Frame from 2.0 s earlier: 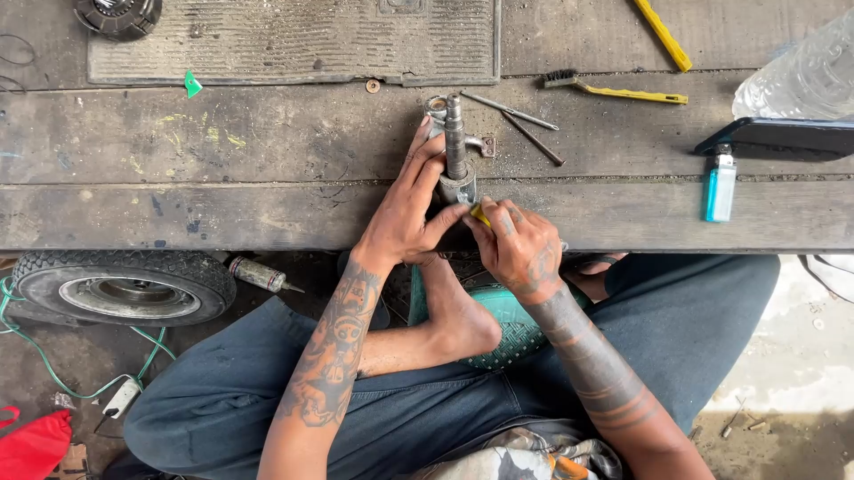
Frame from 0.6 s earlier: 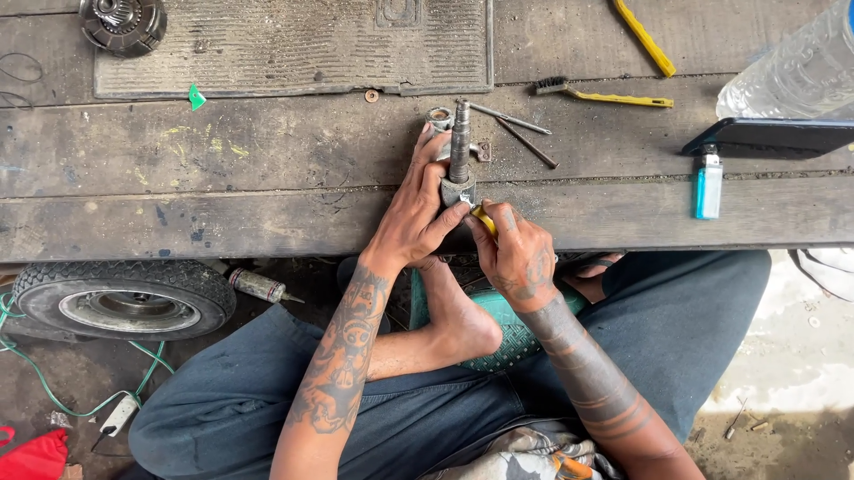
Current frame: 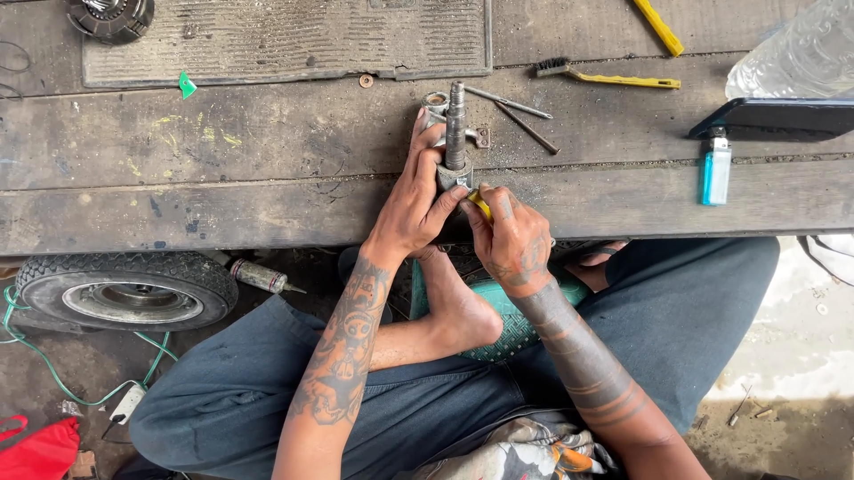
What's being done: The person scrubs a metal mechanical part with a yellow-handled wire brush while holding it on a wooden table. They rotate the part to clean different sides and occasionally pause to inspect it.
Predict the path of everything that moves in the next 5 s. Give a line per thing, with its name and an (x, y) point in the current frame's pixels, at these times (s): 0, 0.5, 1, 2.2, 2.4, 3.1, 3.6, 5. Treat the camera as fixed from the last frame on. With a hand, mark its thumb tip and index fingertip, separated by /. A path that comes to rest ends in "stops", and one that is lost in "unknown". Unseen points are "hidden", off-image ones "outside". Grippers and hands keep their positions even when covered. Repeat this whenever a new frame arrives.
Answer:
yellow utility knife: (494, 219) (497, 220) (492, 218) (510, 222) (507, 221) (502, 211) (502, 204) (493, 208)
left hand: (469, 188)/(451, 165) (475, 203)/(453, 167) (468, 192)/(454, 167) (466, 198)/(456, 160) (483, 222)/(455, 157) (474, 198)/(448, 165) (474, 185)/(447, 164) (469, 187)/(453, 167)
right hand: (468, 204)/(481, 195) (473, 210)/(485, 200) (469, 208)/(478, 199) (482, 219)/(493, 204) (482, 221)/(484, 206) (477, 209)/(484, 194) (476, 201)/(485, 186) (472, 202)/(479, 185)

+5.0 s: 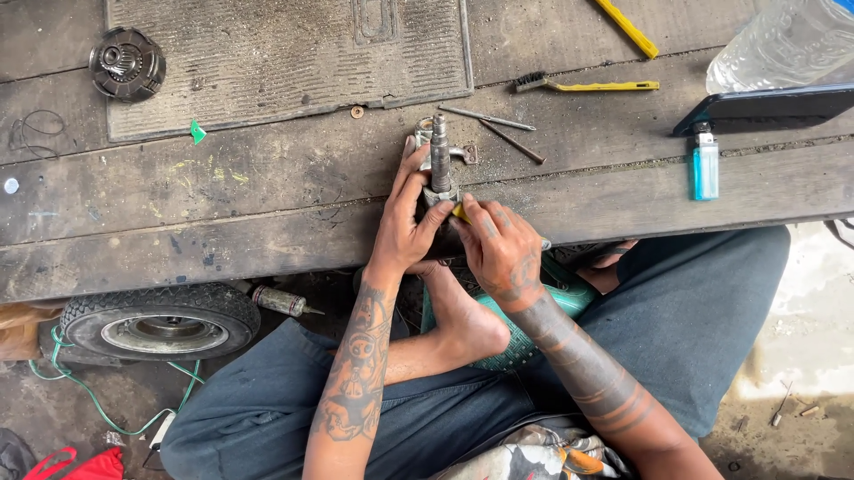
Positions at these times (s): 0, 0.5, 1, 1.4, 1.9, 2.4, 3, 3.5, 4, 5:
yellow utility knife: (480, 221) (484, 236) (481, 230) (480, 229) (480, 227) (482, 223) (484, 231) (484, 225) (503, 224) (503, 218)
left hand: (455, 204)/(441, 185) (461, 216)/(443, 179) (458, 212)/(444, 179) (457, 211)/(444, 179) (457, 211)/(442, 179) (459, 208)/(440, 184) (461, 216)/(442, 183) (462, 207)/(439, 182) (448, 211)/(447, 177) (466, 217)/(438, 186)
right hand: (460, 217)/(465, 201) (461, 230)/(469, 217) (459, 226)/(466, 213) (458, 225)/(464, 215) (461, 225)/(466, 213) (463, 220)/(470, 209) (465, 228)/(470, 217) (464, 221)/(473, 209) (481, 222)/(490, 205) (476, 224)/(475, 206)

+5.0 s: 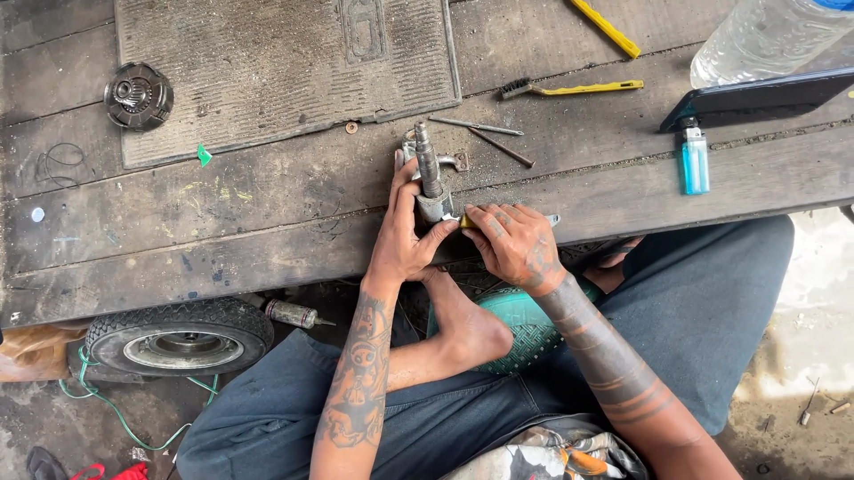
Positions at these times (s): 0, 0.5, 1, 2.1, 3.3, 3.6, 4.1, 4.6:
yellow utility knife: (494, 221) (492, 225) (494, 219) (499, 205) (486, 216) (477, 219) stops
left hand: (458, 222)/(430, 193) (458, 228)/(427, 197) (456, 218)/(428, 195) (465, 230)/(431, 187) (441, 232)/(412, 191) (431, 226)/(416, 193) (440, 236)/(415, 197) (437, 229)/(412, 197)
right hand: (468, 228)/(466, 211) (464, 232)/(463, 213) (465, 226)/(465, 206) (468, 221)/(464, 205) (448, 234)/(444, 218) (441, 233)/(440, 215) (450, 240)/(447, 222) (446, 234)/(443, 215)

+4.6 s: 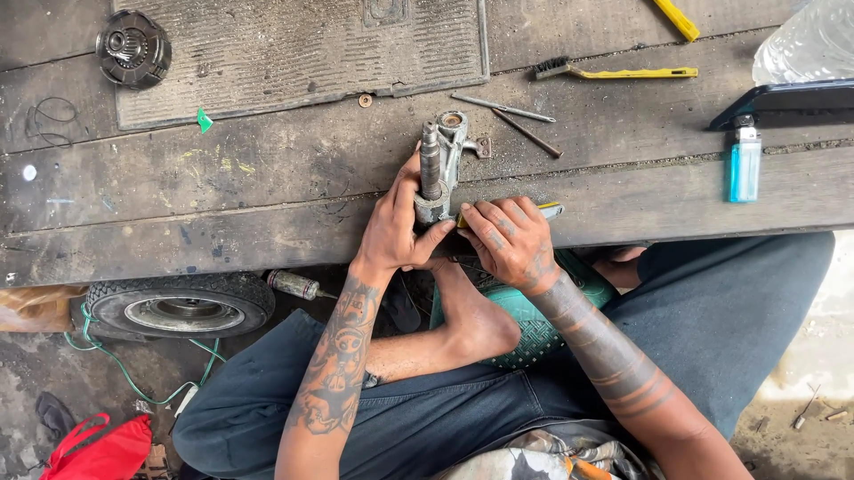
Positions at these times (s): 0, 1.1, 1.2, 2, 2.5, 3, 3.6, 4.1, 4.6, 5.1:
yellow utility knife: (502, 216) (509, 213) (509, 213) (507, 213) (503, 214) (493, 213) (498, 219) (494, 216) (495, 222) (492, 230)

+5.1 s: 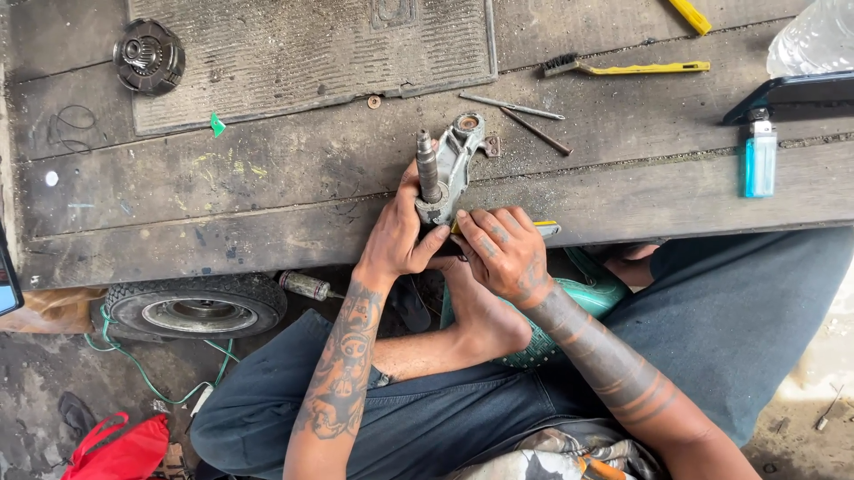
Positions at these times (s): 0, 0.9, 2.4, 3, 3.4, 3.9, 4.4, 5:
yellow utility knife: (500, 228) (500, 233) (519, 236) (510, 199) (497, 200) (492, 201) (493, 207) (493, 211)
left hand: (453, 228)/(434, 183) (451, 227)/(430, 193) (456, 235)/(439, 188) (429, 218)/(431, 187) (412, 213)/(424, 190) (421, 209)/(436, 183) stops
right hand: (458, 234)/(457, 216) (455, 236)/(458, 219) (496, 224)/(492, 216) (462, 215)/(461, 200) (448, 219)/(454, 205) stops

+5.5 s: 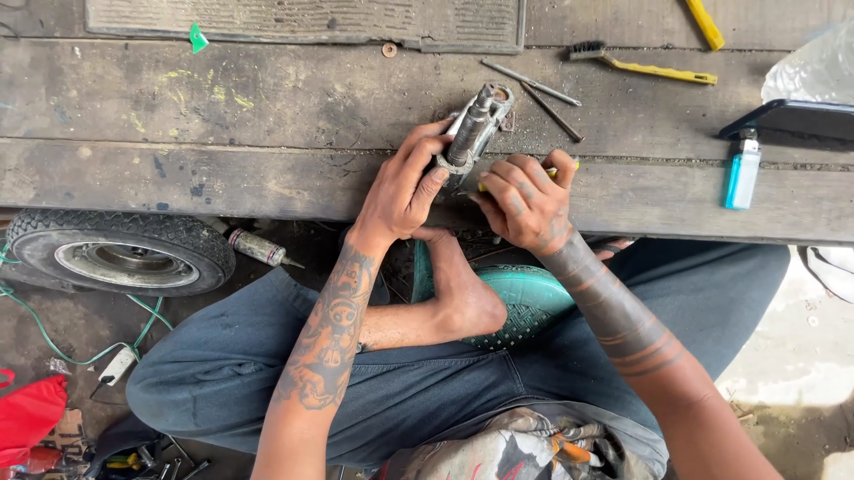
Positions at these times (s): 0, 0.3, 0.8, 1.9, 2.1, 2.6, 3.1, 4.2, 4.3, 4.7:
grey metal arm with shaft: (468, 137) (472, 137) (462, 132) (472, 148) (478, 160) (496, 145) (435, 147) (462, 138) (462, 136) (453, 154)
yellow utility knife: (520, 180) (526, 190) (609, 222) (711, 238) (680, 214) (565, 171) (512, 164) (528, 170) (523, 169) (493, 177)
left hand: (444, 168)/(453, 149) (447, 172)/(456, 147) (458, 191)/(436, 138) (486, 120)/(503, 120) (478, 141)/(531, 120) (514, 169)/(508, 110) (446, 165)/(431, 116) (477, 160)/(476, 107) (473, 161)/(471, 108) (464, 184)/(443, 124)
right hand: (474, 196)/(479, 176) (494, 188)/(506, 177) (592, 221)/(602, 202) (703, 233)/(705, 221) (669, 212)/(671, 193) (544, 173)/(550, 154) (480, 170)/(479, 148) (510, 168)/(512, 148) (509, 161)/(504, 146) (480, 180)/(480, 153)

